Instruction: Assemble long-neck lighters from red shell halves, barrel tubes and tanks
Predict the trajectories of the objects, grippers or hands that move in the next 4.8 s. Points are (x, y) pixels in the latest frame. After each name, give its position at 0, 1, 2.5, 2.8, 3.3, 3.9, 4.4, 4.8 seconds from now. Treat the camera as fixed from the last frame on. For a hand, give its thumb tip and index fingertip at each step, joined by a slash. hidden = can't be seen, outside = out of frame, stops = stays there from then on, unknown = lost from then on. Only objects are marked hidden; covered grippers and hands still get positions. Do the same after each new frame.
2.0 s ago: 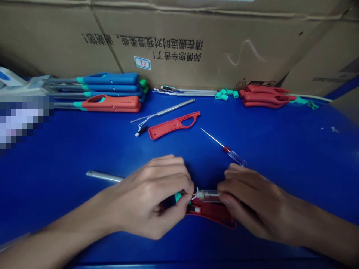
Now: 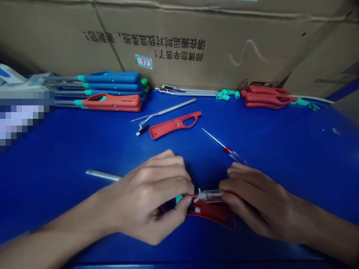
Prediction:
red lighter shell half with metal barrel and green trigger: (188, 207) (189, 207) (184, 206) (184, 205) (186, 206) (185, 199) (185, 194) (186, 192)
clear plastic fuel tank: (213, 196) (212, 196) (211, 192) (211, 192) (214, 194) (211, 196) (209, 187) (209, 186)
left hand: (190, 198)/(202, 202) (190, 196)/(199, 206) (188, 201)/(197, 203) (189, 199)/(192, 205) (189, 196)/(194, 204) (186, 206)/(186, 193) (192, 199)/(191, 188) (192, 198)/(190, 186)
right hand: (229, 195)/(222, 198) (228, 195)/(220, 198) (224, 195)/(215, 189) (224, 195)/(216, 190) (224, 203)/(212, 186) (219, 202)/(211, 197) (221, 195)/(210, 186) (222, 191)/(214, 187)

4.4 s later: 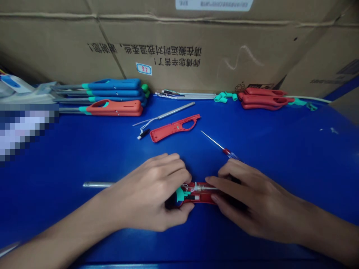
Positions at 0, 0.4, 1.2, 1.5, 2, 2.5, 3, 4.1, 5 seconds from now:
red lighter shell half with metal barrel and green trigger: (185, 194) (185, 193) (186, 194) (187, 190) (188, 185) (190, 182) (190, 182) (189, 181) (188, 179)
clear plastic fuel tank: (208, 188) (207, 186) (207, 186) (208, 184) (209, 178) (210, 175) stops
left hand: (191, 199)/(190, 189) (191, 199)/(189, 187) (192, 199)/(190, 188) (195, 199)/(191, 184) (193, 203)/(182, 180) (190, 198)/(179, 180) (192, 204)/(183, 178) (191, 197)/(178, 178) (189, 194)/(180, 175)
right hand: (219, 195)/(209, 187) (220, 191)/(213, 187) (218, 193)/(211, 189) (218, 200)/(210, 186) (221, 191)/(212, 184) (222, 189)/(216, 186) (222, 188)/(214, 184) (221, 188)/(214, 184) (219, 189)/(211, 181)

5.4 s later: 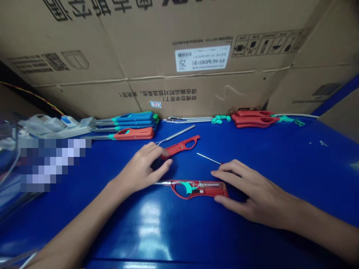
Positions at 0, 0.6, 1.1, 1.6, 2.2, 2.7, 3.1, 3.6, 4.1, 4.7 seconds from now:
red lighter shell half with metal barrel and green trigger: (191, 189) (195, 198) (195, 197) (191, 197) (192, 196) (197, 196) (194, 195) (190, 196) (193, 196) (193, 196)
red shell cover half: (180, 147) (180, 146) (180, 147) (180, 147) (180, 147) (180, 147) (180, 147) (181, 147) (186, 145) (225, 172)
left hand: (171, 163)/(170, 160) (177, 170)/(175, 161) (199, 201)/(198, 185) (199, 200)/(199, 184) (199, 199)/(197, 191) (199, 199)/(194, 198) (198, 197)/(198, 191) (176, 161)/(173, 155) (173, 157)/(173, 157) (191, 187)/(193, 185)
right hand: (219, 196)/(209, 177) (222, 199)/(217, 191) (220, 195)/(213, 189) (220, 197)/(211, 191) (221, 196)/(215, 193) (220, 196)/(217, 194) (220, 196)/(213, 188) (221, 193)/(214, 182) (227, 175)/(220, 170) (227, 192)/(225, 174)

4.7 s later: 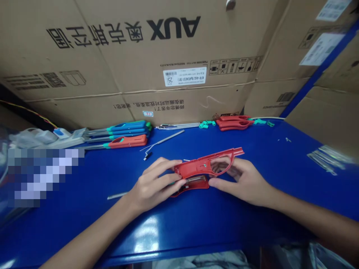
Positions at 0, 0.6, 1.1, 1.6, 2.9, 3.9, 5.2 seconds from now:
red lighter shell half with metal barrel and green trigger: (184, 187) (184, 187) (184, 187) (189, 180) (175, 189) (179, 186) (182, 185)
red shell cover half: (206, 165) (201, 167) (198, 149) (204, 171) (192, 178) (193, 175) (191, 181)
left hand: (181, 182)/(182, 179) (186, 188)/(187, 175) (172, 170)/(180, 169) (201, 213)/(200, 198) (165, 174)/(168, 174) (158, 184)/(160, 185) (159, 184)/(160, 183)
right hand: (209, 182)/(207, 167) (209, 176)/(211, 170) (208, 188)/(198, 162) (201, 188)/(194, 183) (204, 186)/(196, 171) (205, 181)/(199, 169) (204, 187)/(198, 179)

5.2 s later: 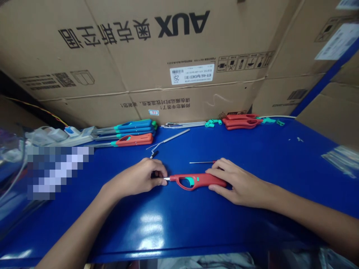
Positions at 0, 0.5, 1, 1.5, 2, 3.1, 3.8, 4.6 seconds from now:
red lighter shell half with metal barrel and green trigger: (190, 184) (189, 184) (190, 184) (187, 176) (191, 178) (187, 176) (187, 170) (192, 174)
red shell cover half: (199, 180) (198, 180) (198, 180) (192, 173) (195, 174) (194, 173) (195, 167) (200, 171)
left hand: (166, 182)/(167, 181) (167, 181)/(167, 184) (174, 180)/(176, 180) (169, 175)/(175, 172) (189, 180)/(191, 173) (182, 182)/(180, 173) (174, 170)/(177, 166) (175, 168)/(179, 166)
right hand: (212, 187)/(205, 178) (211, 187)/(207, 181) (211, 187)/(204, 178) (213, 182)/(207, 175) (211, 184)/(206, 176) (217, 177)/(210, 173) (217, 172)/(210, 166) (212, 172)/(208, 168)

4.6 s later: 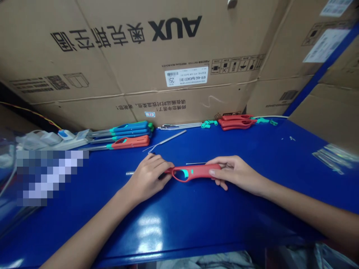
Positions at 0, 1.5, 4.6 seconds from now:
left hand: (171, 170)/(175, 168) (187, 183)/(189, 177) unknown
right hand: (208, 173)/(204, 169) (207, 185)/(206, 182) unknown

